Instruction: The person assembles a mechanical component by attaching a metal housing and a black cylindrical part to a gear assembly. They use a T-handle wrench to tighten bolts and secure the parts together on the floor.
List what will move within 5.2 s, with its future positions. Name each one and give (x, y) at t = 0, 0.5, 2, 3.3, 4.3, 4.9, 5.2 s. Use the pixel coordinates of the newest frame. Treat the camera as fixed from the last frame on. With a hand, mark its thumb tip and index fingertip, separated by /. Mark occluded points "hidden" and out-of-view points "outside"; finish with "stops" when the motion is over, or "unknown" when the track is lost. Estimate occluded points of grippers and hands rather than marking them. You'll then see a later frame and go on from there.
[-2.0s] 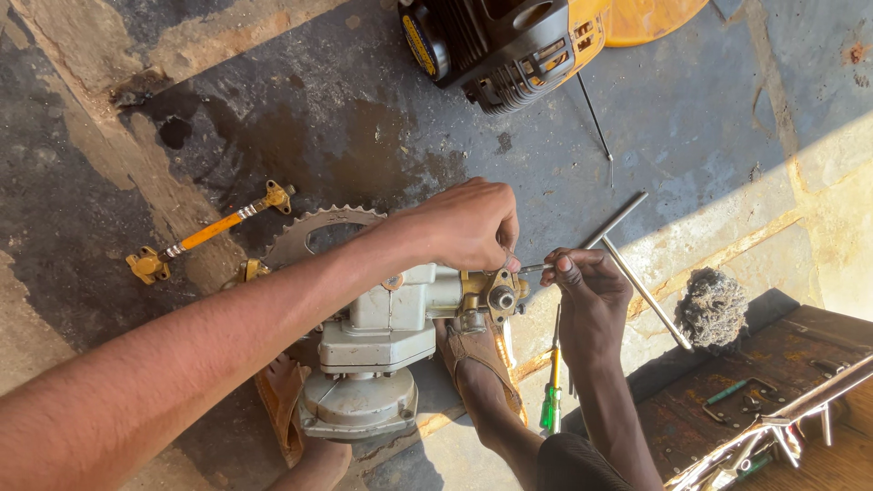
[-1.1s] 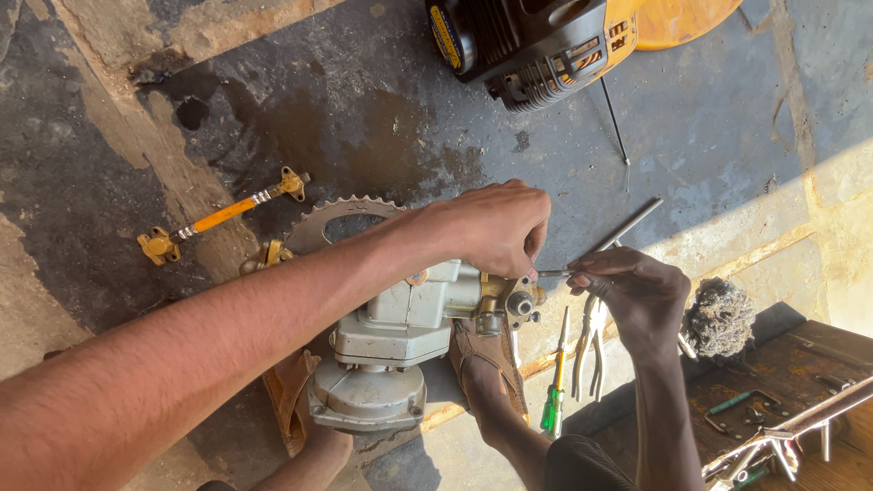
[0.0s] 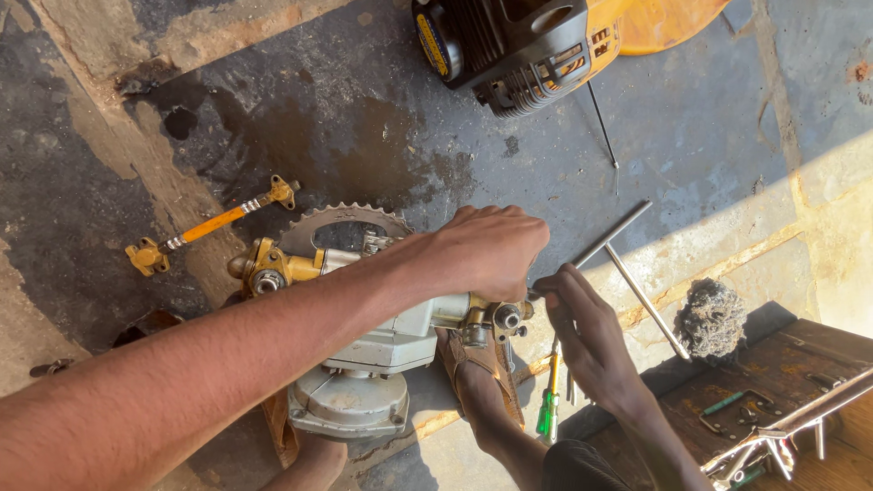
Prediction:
silver pump assembly with brass ends and gear: (382, 316) (383, 320) (375, 323) (361, 316) stops
long steel bolt: (533, 292) hidden (534, 317) (517, 294) (521, 269) stops
left hand: (496, 284)/(496, 280) (498, 300)/(510, 283) (472, 287)/(462, 288) (429, 349)/(464, 236) (444, 323)/(451, 233) stops
right hand: (539, 302)/(533, 292) (502, 346)/(519, 296) (545, 335)/(549, 316) (524, 304)/(524, 288) (531, 277)/(529, 268) (528, 268)/(527, 262) (530, 246)/(535, 274)

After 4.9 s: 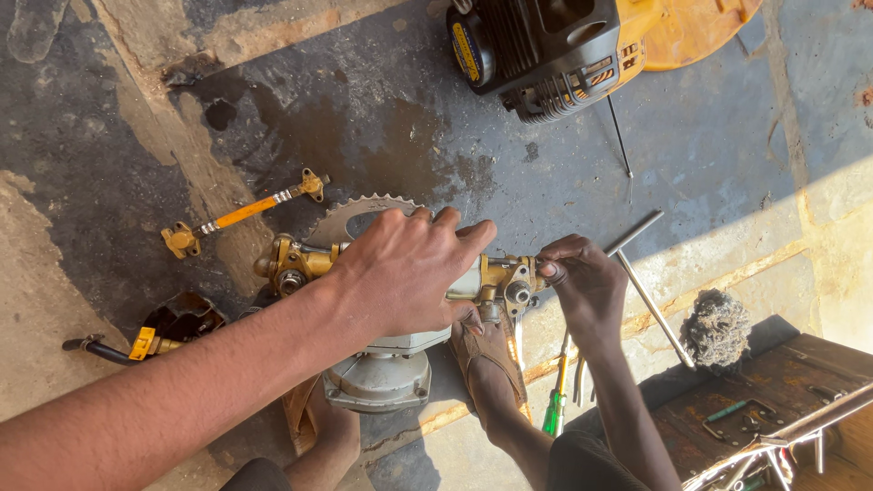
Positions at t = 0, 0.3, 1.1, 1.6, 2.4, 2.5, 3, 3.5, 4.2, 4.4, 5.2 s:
silver pump assembly with brass ends and gear: (386, 300) (386, 300) (387, 299) (389, 298) (384, 299) (383, 300) (374, 299) (362, 300) (364, 300) (364, 300) (394, 276)
long steel bolt: (537, 265) (536, 263) (543, 262) (541, 261) (534, 262) (533, 265) (522, 277) (508, 305) hidden hidden hidden
steel T-handle wrench: (649, 297) (649, 297) (649, 297) (649, 297) (649, 297) (649, 297) (649, 297) (649, 297) (649, 297) (648, 307) (689, 376)
left hand: (465, 315)/(480, 227) (465, 313)/(476, 228) (472, 316)/(486, 223) (473, 313)/(489, 224) (470, 316)/(483, 229) (470, 316)/(483, 230) (454, 324)/(475, 231) (429, 347)/(460, 257) (431, 355)/(463, 261) (434, 359)/(466, 260) (541, 342)/(559, 287)
right hand: (543, 268)/(542, 263) (546, 248)/(548, 275) (551, 273)/(550, 259) (551, 241)/(565, 284) (541, 245)/(544, 281) (537, 241)/(546, 282) (530, 266)/(525, 287) (510, 309)/(513, 305) (600, 225)/(614, 230) (594, 241)/(615, 246) (777, 409)/(777, 407)

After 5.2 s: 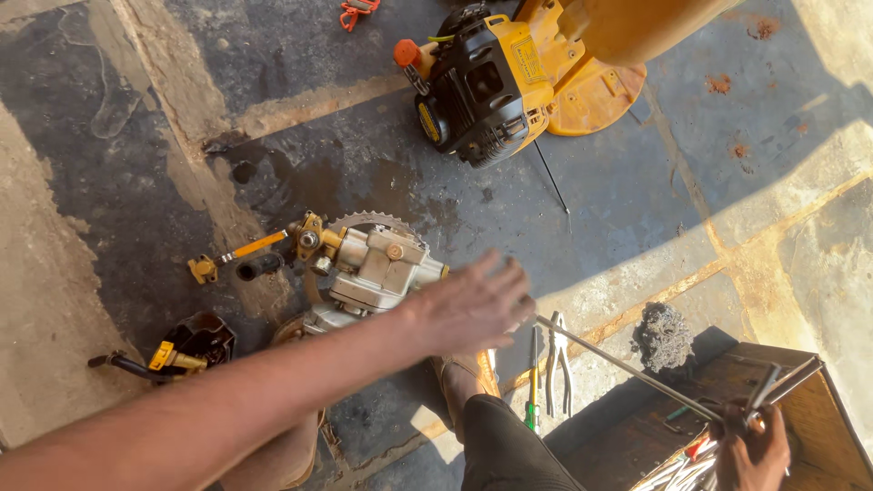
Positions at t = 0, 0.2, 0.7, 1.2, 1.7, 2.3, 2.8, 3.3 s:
steel T-handle wrench: (648, 381) (661, 398) (638, 383) (627, 372) (602, 382) (613, 379) (602, 378) (600, 388)
left hand: (506, 340)/(517, 292) (580, 389)/(617, 355) (579, 370)/(595, 363) (565, 358)/(571, 354) (585, 380)/(586, 382) (599, 377)/(584, 375) (581, 380)/(571, 384) (587, 391)/(565, 386)
right hand: (730, 408)/(732, 407) (761, 424)/(762, 429) (737, 402)/(735, 403) (706, 400)/(703, 392) (714, 418)/(695, 379) (704, 410)/(700, 393) (697, 411)/(679, 400) (679, 408)/(668, 398)

